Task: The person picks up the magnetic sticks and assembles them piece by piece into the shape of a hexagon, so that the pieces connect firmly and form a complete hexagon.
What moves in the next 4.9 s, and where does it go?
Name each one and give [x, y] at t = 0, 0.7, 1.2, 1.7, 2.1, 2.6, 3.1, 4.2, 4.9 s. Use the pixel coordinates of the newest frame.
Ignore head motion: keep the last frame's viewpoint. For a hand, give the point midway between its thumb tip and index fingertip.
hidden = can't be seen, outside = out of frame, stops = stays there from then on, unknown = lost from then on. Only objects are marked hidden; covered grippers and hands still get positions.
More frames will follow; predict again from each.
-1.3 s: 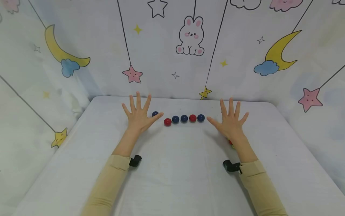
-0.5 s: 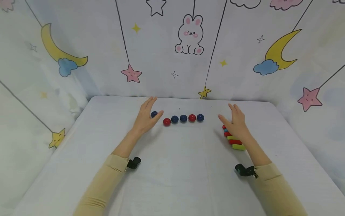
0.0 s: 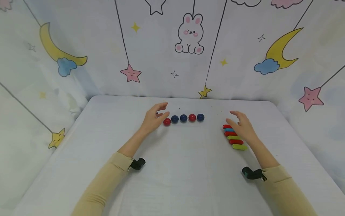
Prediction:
dark blue magnetic ball: [201, 118] [201, 118] [201, 118] [201, 117] [202, 119] [204, 125] [204, 131] [175, 151] [162, 158]
left hand: [169, 108] [192, 113] [203, 114] [206, 116] [207, 120] [209, 125] [208, 132] [180, 152] [166, 160]
right hand: [231, 116] [234, 123] [234, 124] [233, 124] [233, 124] stops

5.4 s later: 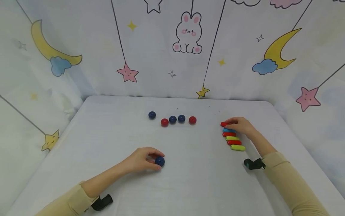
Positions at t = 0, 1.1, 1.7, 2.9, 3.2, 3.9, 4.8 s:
red magnetic stick: [225, 124] [196, 135] [180, 150] [172, 157] stops
red magnetic ball: [192, 120] [192, 120] [192, 120] [192, 120] [192, 121] [193, 122] [189, 142]
right hand: [227, 125] [196, 136] [179, 151] [178, 144] [194, 122] [193, 122] [189, 143]

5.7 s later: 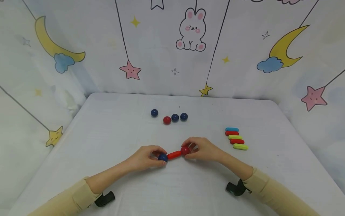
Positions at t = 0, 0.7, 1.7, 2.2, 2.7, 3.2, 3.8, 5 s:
red magnetic ball: [185, 150] [185, 150] [183, 150] [183, 151] [182, 151] [182, 151] [182, 152] [170, 148]
light blue magnetic stick: [232, 129] [232, 129] [229, 129] [230, 127] [217, 128] [200, 141] [193, 148] [181, 148]
left hand: [167, 160] [182, 152] [183, 152] [182, 153] [182, 152] [182, 153] [182, 153] [180, 151]
right hand: [185, 153] [185, 150] [228, 126] [232, 128] [219, 129] [201, 142] [193, 150] [188, 118]

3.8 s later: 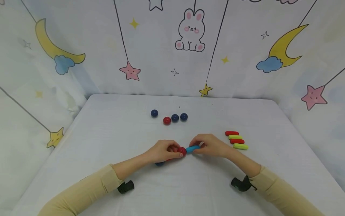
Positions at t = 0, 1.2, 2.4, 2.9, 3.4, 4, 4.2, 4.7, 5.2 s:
dark blue magnetic ball: [160, 163] hidden hidden hidden hidden hidden [136, 155] stops
red magnetic ball: [182, 152] [170, 149] [170, 148] [170, 148] [170, 148] [168, 148] hidden hidden hidden
light blue magnetic stick: [193, 148] [181, 148] [181, 149] [181, 148] [180, 148] [176, 148] stops
dark blue magnetic ball: [184, 117] [184, 117] [186, 122] [190, 137] [192, 144] [187, 146] [183, 147] stops
right hand: [193, 150] [188, 118] [187, 122] [191, 138] [192, 145] [187, 147] [185, 147] [212, 137] [231, 133]

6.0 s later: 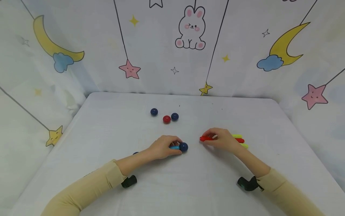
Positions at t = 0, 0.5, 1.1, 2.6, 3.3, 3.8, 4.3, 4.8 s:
dark blue magnetic ball: [136, 154] [135, 154] [129, 154] [126, 155] [123, 155] [124, 155] [122, 156] [118, 156]
dark blue magnetic ball: [184, 147] [183, 147] [177, 145] [175, 145] [173, 143] [174, 143] hidden hidden
red magnetic stick: [206, 139] [195, 145] [189, 145] [185, 147] [183, 145] [183, 145] [186, 143] [181, 143]
dark blue magnetic ball: [175, 117] [175, 117] [175, 117] [189, 132] [194, 143] [193, 143] [194, 143] [190, 143]
left hand: [183, 148] [182, 148] [186, 147] [184, 149] [182, 147] [184, 146] [194, 145] [190, 145]
right hand: [206, 140] [193, 147] [189, 147] [190, 132] [195, 144] [195, 144] [213, 137] [233, 135]

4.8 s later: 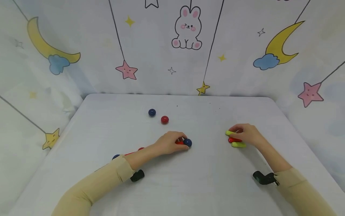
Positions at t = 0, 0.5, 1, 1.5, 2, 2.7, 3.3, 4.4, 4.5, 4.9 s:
dark blue magnetic ball: [116, 157] [115, 158] [114, 158] [111, 159] [103, 161] [98, 163] [98, 163] [102, 158] [107, 157] [124, 150]
red magnetic stick: [129, 154] [128, 154] [127, 154] [124, 155] [117, 157] [111, 158] [111, 158] hidden hidden [137, 140]
red magnetic ball: [141, 149] [139, 149] [139, 149] [136, 150] [130, 152] [124, 152] [124, 153] hidden hidden [145, 138]
light blue magnetic stick: hidden hidden hidden hidden [139, 149] [133, 149] [133, 149] hidden hidden [156, 135]
red magnetic stick: [180, 143] [178, 143] [178, 143] [175, 143] hidden hidden hidden [166, 135] [166, 137] [175, 129]
dark blue magnetic ball: [188, 143] [186, 143] [185, 143] [183, 143] [176, 141] [170, 140] [171, 139] [173, 136] [175, 135] [185, 127]
yellow magnetic stick: [231, 133] [214, 136] [201, 142] [194, 143] [186, 142] [181, 141] [181, 141] [183, 135] [186, 133] [195, 126]
red magnetic ball: [164, 119] [164, 119] [164, 119] [164, 119] [164, 119] [164, 120] [188, 129] [193, 132] [195, 131] [204, 125]
left hand: [188, 144] [187, 145] [186, 145] [184, 145] [184, 144] [179, 143] [179, 142] [175, 136] [169, 137] [140, 142]
right hand: [231, 134] [213, 137] [199, 143] [193, 144] [187, 140] [164, 120] [188, 130] [187, 136] [189, 135] [198, 128]

